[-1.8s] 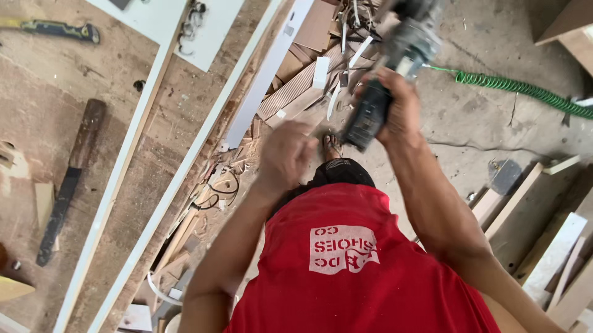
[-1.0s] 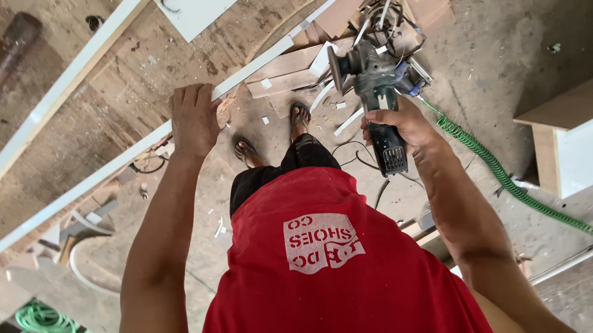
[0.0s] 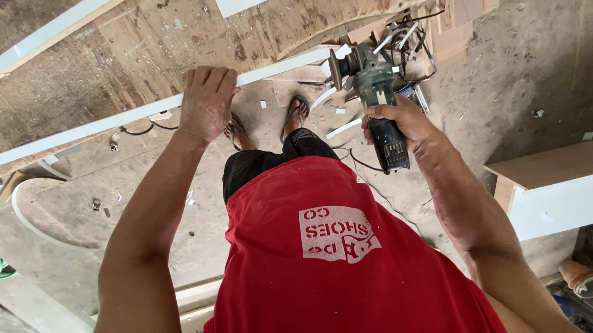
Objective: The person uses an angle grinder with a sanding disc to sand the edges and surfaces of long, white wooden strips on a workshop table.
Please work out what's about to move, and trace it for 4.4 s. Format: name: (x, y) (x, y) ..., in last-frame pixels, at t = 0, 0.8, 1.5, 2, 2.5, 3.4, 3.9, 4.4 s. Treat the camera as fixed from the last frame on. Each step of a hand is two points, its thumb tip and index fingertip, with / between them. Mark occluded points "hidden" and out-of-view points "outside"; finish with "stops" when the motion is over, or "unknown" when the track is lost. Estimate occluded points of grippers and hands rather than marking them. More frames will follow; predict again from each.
angle grinder with sanding disc: (378, 98) (381, 108) (417, 138) (401, 160) (389, 167) (381, 149) (400, 121) (389, 108)
long white-faced wooden strip: (165, 105) (136, 114) (64, 97) (63, 129) outside (142, 89) (174, 89) (169, 100)
left hand: (240, 86)/(234, 75) (241, 83)/(238, 73) (2, 109)/outside outside outside (93, 120)/(91, 101) (167, 103)/(169, 87) (162, 113)/(166, 95)
right hand: (369, 114)/(369, 107) (371, 119)/(372, 127) (416, 139)/(400, 148) (398, 153)/(380, 161) (387, 166)/(368, 169) (372, 156)/(368, 153) (388, 132)/(388, 123) (377, 120)/(377, 110)

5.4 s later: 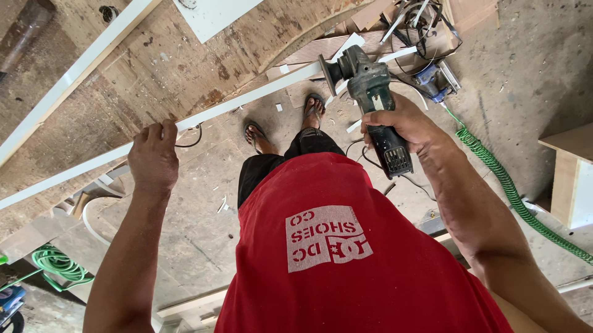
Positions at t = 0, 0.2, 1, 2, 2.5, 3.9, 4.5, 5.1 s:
angle grinder with sanding disc: (374, 105) (372, 103) (401, 145) (240, 281) (182, 311) outside outside outside
long white-faced wooden strip: (176, 127) (177, 126) (172, 94) (83, 150) (32, 195) outside stops
left hand: (161, 137)/(167, 124) (162, 137)/(168, 124) (167, 111)/(161, 97) (12, 225)/outside (3, 224)/outside outside stops
right hand: (363, 119)/(365, 108) (362, 119)/(364, 107) (387, 149)/(389, 149) (236, 288)/(242, 259) (175, 323)/(185, 300) outside/(10, 277) outside/(9, 275) (1, 291)/(12, 276)

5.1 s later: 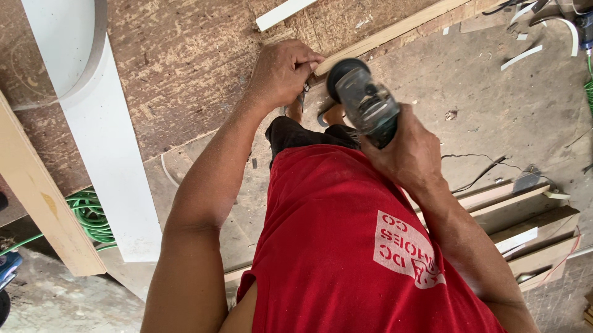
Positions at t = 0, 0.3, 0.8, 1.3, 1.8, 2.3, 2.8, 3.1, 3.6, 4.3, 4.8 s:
angle grinder with sanding disc: (365, 104) (360, 107) (365, 102) (447, 67) (390, 89) (483, 49) (402, 80) (461, 52) (521, 36) (361, 107) (363, 100)
long white-faced wooden strip: (389, 33) (388, 34) (391, 32) (396, 29) (410, 24) (411, 22) (424, 17) (418, 18) (424, 16) (407, 27) (414, 23)
left hand: (314, 62)/(323, 62) (314, 61)/(323, 61) (316, 63)/(323, 61) (314, 62)/(318, 64) (321, 75)/(322, 65) (320, 74)/(330, 71) (326, 72)/(327, 74) (324, 72)/(322, 75) (317, 74)/(314, 77) (292, 69)/(305, 57) (296, 75)/(315, 68)
right hand: (363, 140)/(393, 114) (359, 142)/(390, 118) (363, 138)/(393, 116) (426, 107)/(463, 85) (382, 127)/(415, 107) (454, 87)/(495, 70) (399, 119)/(428, 98) (440, 96)/(478, 77) (490, 81)/(538, 41) (365, 143)/(391, 114) (367, 137)/(392, 109)

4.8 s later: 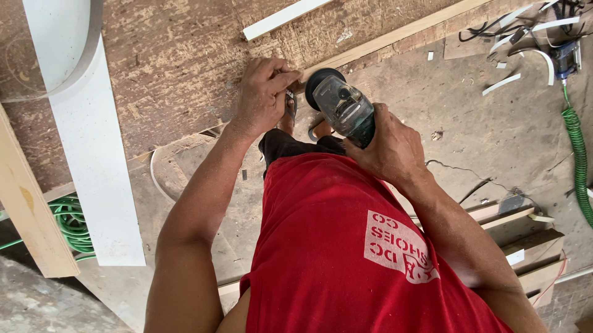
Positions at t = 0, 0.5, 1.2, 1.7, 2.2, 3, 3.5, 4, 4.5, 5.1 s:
angle grinder with sanding disc: (343, 107) (412, 75) (491, 62) (496, 63) (502, 63) (337, 90) (361, 81) (483, 29) (373, 75) (512, 26)
long white-faced wooden strip: (389, 38) (396, 32) (371, 46) (340, 61) (385, 26) (389, 27) (414, 17) (420, 12) (408, 20) (391, 27)
left hand: (281, 82)/(298, 75) (307, 86)/(299, 82) (276, 92)/(290, 79) (314, 100)/(283, 73) (328, 71)/(336, 43) (263, 99)/(252, 78) (263, 100)/(251, 83) (271, 103)/(252, 78) (303, 97)/(289, 68) (302, 98)/(288, 70)
right hand: (345, 142)/(370, 116) (394, 111)/(431, 92) (473, 83)/(527, 71) unknown

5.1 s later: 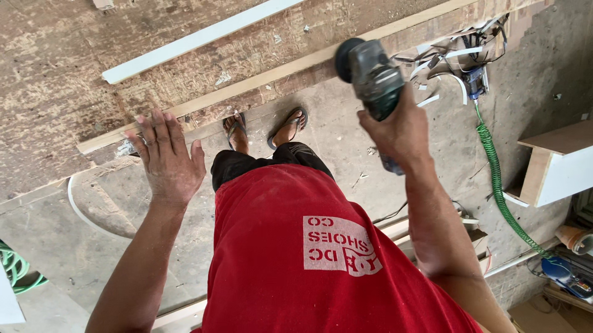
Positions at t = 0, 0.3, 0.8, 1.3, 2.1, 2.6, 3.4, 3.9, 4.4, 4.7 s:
angle grinder with sanding disc: (373, 80) (403, 69) (291, 110) (372, 81) (295, 104) (362, 80) (480, 37) (376, 75) (397, 65) (451, 45)
long white-faced wooden strip: (278, 72) (290, 66) (290, 69) (285, 71) (292, 66) (307, 61) (319, 58) (309, 60) (328, 53) (336, 48)
left hand: (196, 139)/(171, 114) (196, 135)/(171, 111) (175, 44)/(133, 25) (178, 43)/(135, 21) (176, 41)/(129, 22) (177, 41)/(126, 26) (180, 49)/(140, 28) (209, 16)/outside (269, 1)/outside (272, 3)/outside
right hand: (359, 112)/(389, 93) (382, 99)/(417, 83) (297, 143)/(319, 119) (365, 118)/(393, 95) (308, 136)/(322, 109) (366, 115)/(389, 94) (459, 75)/(487, 46) (379, 114)/(400, 85) (401, 99)/(420, 80) (446, 82)/(471, 57)

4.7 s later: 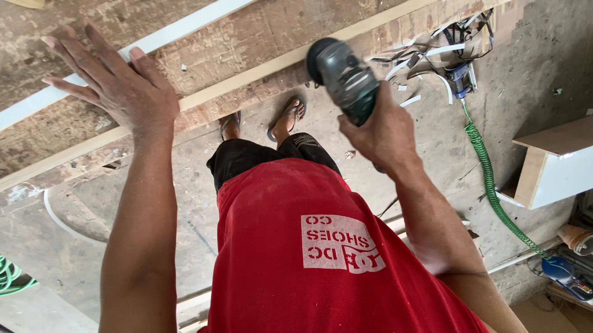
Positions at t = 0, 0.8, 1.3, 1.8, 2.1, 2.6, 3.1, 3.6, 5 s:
angle grinder with sanding disc: (346, 81) (272, 113) (311, 91) (393, 61) (452, 36) (319, 86) (399, 51) (518, 10) (362, 71)
long white-faced wooden strip: (232, 83) (218, 90) (236, 80) (252, 74) (249, 74) (249, 73) (294, 53) (306, 48) (270, 68)
left hand: (133, 48)/(85, 24) (134, 50)/(87, 24) (130, 50)/(85, 22) (131, 56)/(93, 28) (130, 53)/(90, 26) (174, 18)/outside (228, 15)/outside (236, 19)/outside (215, 23)/outside
right hand: (342, 121)/(370, 93) (280, 150)/(301, 122) (312, 126)/(341, 105) (387, 101)/(413, 74) (430, 75)/(465, 43) (326, 127)/(346, 95) (394, 91)/(424, 67) (493, 48)/(527, 20) (365, 109)/(387, 85)

